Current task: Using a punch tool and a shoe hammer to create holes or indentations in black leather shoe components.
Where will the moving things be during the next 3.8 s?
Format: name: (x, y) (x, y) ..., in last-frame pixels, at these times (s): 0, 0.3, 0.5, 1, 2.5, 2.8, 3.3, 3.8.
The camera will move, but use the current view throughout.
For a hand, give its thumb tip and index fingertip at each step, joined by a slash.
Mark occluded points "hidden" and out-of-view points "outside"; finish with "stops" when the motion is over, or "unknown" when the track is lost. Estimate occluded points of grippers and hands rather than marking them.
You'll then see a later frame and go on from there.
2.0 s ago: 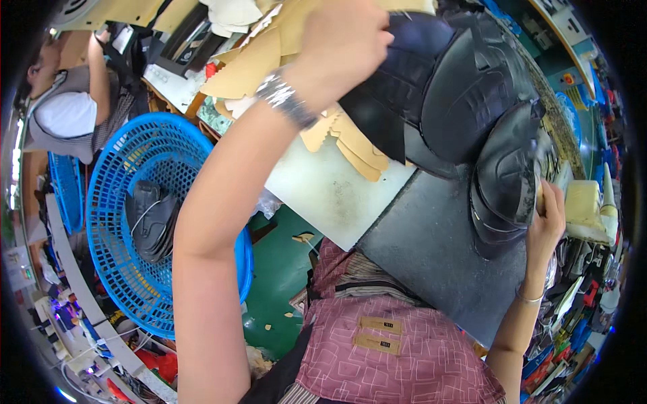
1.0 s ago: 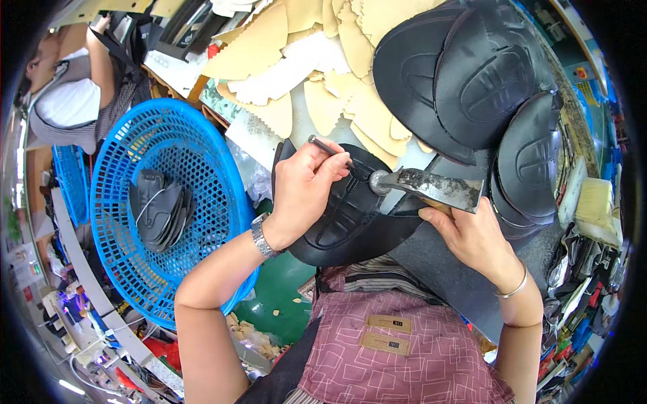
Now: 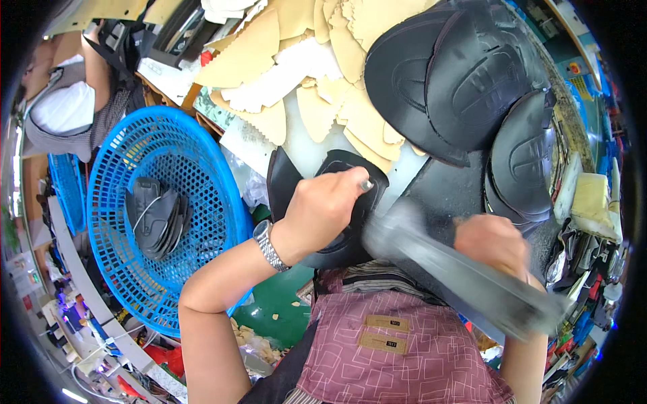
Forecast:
shoe hammer with wooden handle: (467, 271) (401, 230) (425, 258) (563, 212) (441, 220) (467, 264) (424, 260) (555, 212)
metal punch tool: (365, 186) (331, 148) (367, 74) (438, 71) (351, 167) hidden hidden hidden
black leather shoe upper: (339, 217) (339, 217) (374, 219) (526, 166) (526, 166) (526, 166) (526, 166) hidden
black leather shoe upper: (475, 81) (475, 81) (475, 81) (470, 111) (359, 224) (359, 224) (375, 217) (524, 160)
black leather shoe upper: (399, 81) (399, 81) (399, 81) (399, 81) (399, 81) (399, 81) (437, 98) (425, 107)
left hand: (360, 186)/(359, 180) (345, 150)/(339, 151) (387, 89)/(376, 89) (457, 91)/(441, 91) (361, 171)/(360, 171) (370, 190)/(370, 181) (416, 91)/(408, 84) (388, 132)/(368, 130)
right hand: (441, 253)/(440, 232) (409, 231)/(417, 222) (437, 248)/(445, 242) (553, 216)/(563, 202) (441, 233)/(438, 214) (439, 255)/(447, 239) (444, 254)/(445, 245) (543, 213)/(554, 199)

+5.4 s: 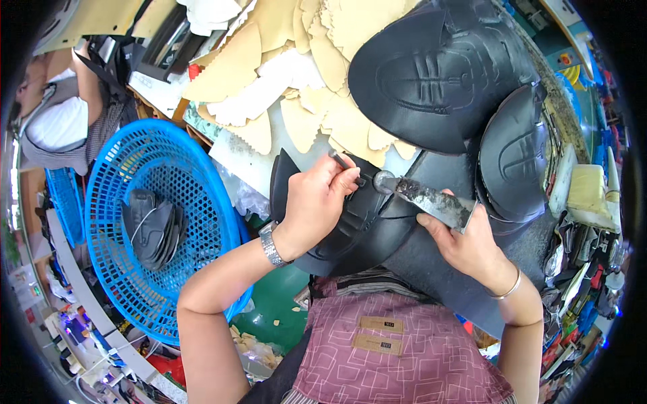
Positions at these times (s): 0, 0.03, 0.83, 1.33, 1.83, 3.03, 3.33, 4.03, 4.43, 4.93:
shoe hammer with wooden handle: (435, 205) (436, 203) (505, 218) (458, 216) (430, 213) (442, 242) (381, 249) (545, 213) (372, 185) (348, 106)
metal punch tool: (346, 167) (347, 166) (299, 205) (269, 229) (336, 167) (353, 174) (393, 74) (304, 160) (263, 204) (268, 190)
black leather shoe upper: (346, 220) (346, 220) (455, 159) (515, 146) (515, 146) (515, 146) (515, 146) hidden hidden hidden
black leather shoe upper: (423, 81) (423, 81) (421, 72) (330, 215) (341, 218) (341, 218) (334, 216) (516, 149) stops
black leather shoe upper: hidden hidden hidden (438, 75) (438, 75) (438, 75) (438, 75) (401, 162) (320, 215) (323, 208)
left hand: (351, 167)/(350, 168) (351, 169)/(350, 167) (391, 70)/(379, 66) (286, 239)/(281, 240) (349, 171)/(346, 169) (360, 180)/(359, 174) (404, 94)/(390, 90) (340, 144)/(325, 155) (276, 212)/(274, 215) (279, 195)/(276, 201)
right hand: (438, 227)/(431, 210) (438, 229)/(433, 213) (507, 221)/(509, 214) (452, 233)/(455, 208) (421, 228)/(424, 216) (437, 251)/(443, 236) (393, 261)/(402, 246) (533, 211)/(544, 194) (383, 171)/(368, 146) (356, 105)/(354, 91)

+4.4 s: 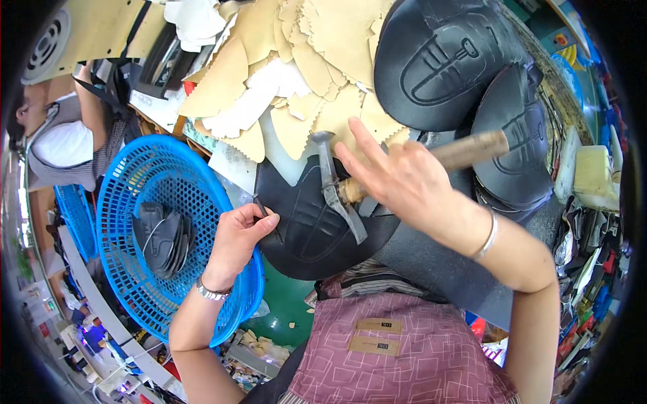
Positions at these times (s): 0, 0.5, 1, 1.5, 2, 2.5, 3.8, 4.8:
shoe hammer with wooden handle: (366, 185) (337, 108) (415, 188) (415, 191) (416, 199) (422, 222) (428, 177) (438, 195)
metal punch tool: (263, 210) (266, 196) (252, 195) (314, 161) (317, 160) (326, 163) (284, 184) (337, 157)
left hand: (275, 217)/(274, 220) (276, 200)/(275, 206) (278, 194)/(274, 189) (325, 162)/(320, 161) (330, 161)/(326, 160) (334, 170)/(329, 167) (306, 193)/(301, 186) (348, 161)/(345, 160)
right hand: (376, 170)/(358, 147) (345, 107)/(341, 94) (405, 210)/(407, 198) (410, 211)/(409, 194) (412, 217)/(413, 201) (409, 230)/(415, 213) (423, 202)/(428, 186) (429, 211)/(428, 196)

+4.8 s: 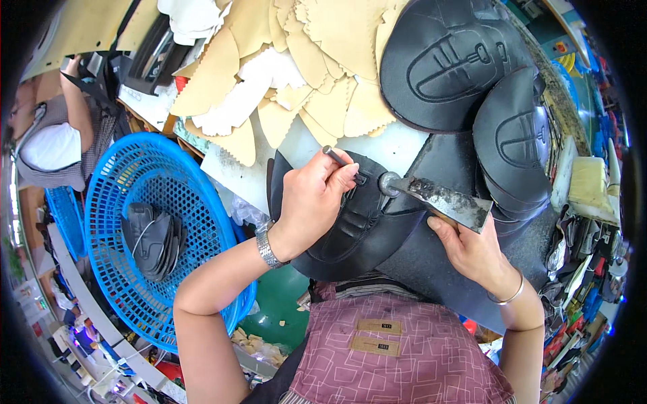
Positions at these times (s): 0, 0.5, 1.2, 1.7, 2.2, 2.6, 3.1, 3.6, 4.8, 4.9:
shoe hammer with wooden handle: (443, 205) (415, 220) (551, 173) (434, 185) (440, 193) (439, 200) (450, 211) (465, 221) (551, 215) (501, 213)
metal punch tool: (341, 162) (330, 132) (425, 42) (266, 197) (340, 150) (339, 152) (349, 155) (334, 155) (291, 206) (287, 211)
black leather shoe upper: (344, 220) (344, 220) (513, 134) (518, 136) (518, 136) (518, 136) (518, 136) (518, 136) hidden hidden
black leather shoe upper: (447, 66) (447, 66) (460, 62) (521, 138) stops
black leather shoe upper: hidden hidden hidden (463, 56) (463, 56) (463, 56) (463, 56) (463, 56) (408, 154) (350, 209)
left hand: (352, 166)/(348, 165) (358, 140)/(351, 139) (425, 69)/(409, 67) (294, 194)/(288, 186) (350, 156)/(345, 152) (355, 158)/(348, 157) (360, 166)/(352, 161) (347, 162)/(340, 159) (376, 151)/(358, 157) (310, 218)/(303, 221)
right hand: (433, 222)/(433, 206) (419, 233)/(426, 204) (548, 180)/(554, 168) (427, 211)/(433, 196) (436, 227)/(441, 204) (429, 217)/(429, 200) (441, 226)/(439, 212) (448, 232)/(448, 220) (530, 211)/(539, 190) (486, 226)/(494, 204)

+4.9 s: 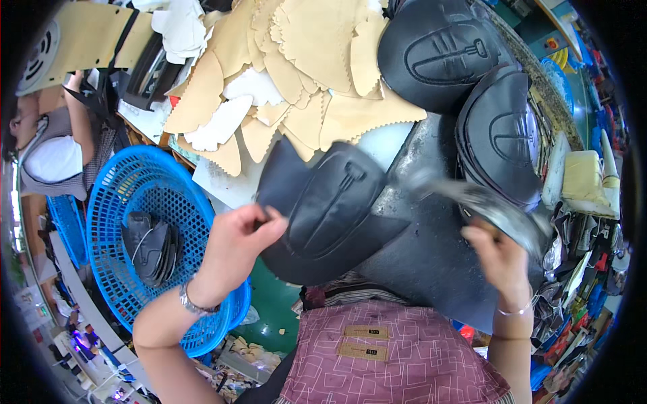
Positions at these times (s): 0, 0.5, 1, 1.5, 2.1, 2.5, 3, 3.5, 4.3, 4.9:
shoe hammer with wooden handle: (485, 214) (412, 210) (430, 247) (461, 279) (420, 275) (552, 191) (412, 202) (416, 214) (432, 263) (532, 209)
metal punch tool: (269, 214) (313, 169) (327, 177) (341, 186) (313, 209) (294, 225) (269, 245) (322, 177) hidden hidden
black leather shoe upper: (329, 212) (325, 228) (325, 228) (325, 228) (351, 223) (507, 139) (507, 139) (507, 139) (507, 139) hidden
black leather shoe upper: (440, 56) (440, 56) (440, 56) (440, 56) (447, 56) (428, 84) (327, 227) (327, 227) (327, 227) (496, 161)
left hand: (290, 221)/(285, 224) (327, 175)/(324, 172) (343, 193)/(343, 184) (351, 192)/(345, 186) (430, 68)/(415, 61) (415, 96)/(397, 95) (287, 232)/(283, 226) (333, 186)/(329, 180) (345, 201)/(346, 197) (347, 177)/(354, 171)
right hand: (469, 228)/(477, 205) (405, 229)/(406, 210) (424, 259)/(424, 233) (435, 278)/(439, 259) (438, 263)/(444, 258) (546, 199)/(554, 180) (407, 224)/(412, 209) (418, 236)/(414, 214) (423, 267)/(428, 254) (521, 211)/(532, 214)

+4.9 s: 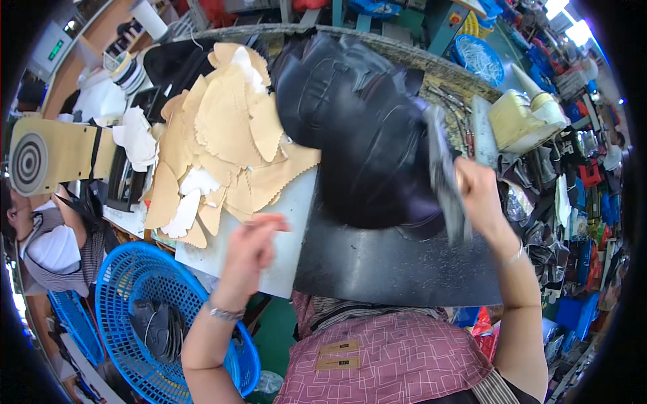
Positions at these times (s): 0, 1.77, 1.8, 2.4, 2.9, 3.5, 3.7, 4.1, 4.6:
shoe hammer with wooden handle: (452, 180) (323, 149) (327, 143) (388, 235) (391, 276) (326, 226) (333, 233) (329, 223) (342, 233)
metal punch tool: hidden hidden hidden hidden hidden (208, 257) (247, 234) (255, 227) (259, 226)
black leather shoe upper: (379, 162) (193, 330) (192, 327) (174, 311) stops
black leather shoe upper: (318, 93) (330, 93) (334, 91) (359, 186) (343, 236) (280, 267) stops
stack of black leather uppers: (420, 192) (190, 331) (190, 328) (172, 313) stops
left hand: (274, 223)/(282, 218) (184, 349)/(174, 347) (184, 349)/(172, 347) (306, 221)/(313, 202) (317, 216)/(297, 183) (224, 244)/(236, 247) (252, 231)/(255, 228) (268, 229)/(262, 230) (269, 228)/(269, 228)
right hand: (441, 188)/(454, 184) (336, 156)/(313, 127) (340, 149)/(317, 118) (395, 232)/(372, 211) (398, 270)/(372, 266) (336, 241)/(326, 230) (349, 239)/(326, 229) (344, 237)/(325, 220) (345, 241)/(341, 233)

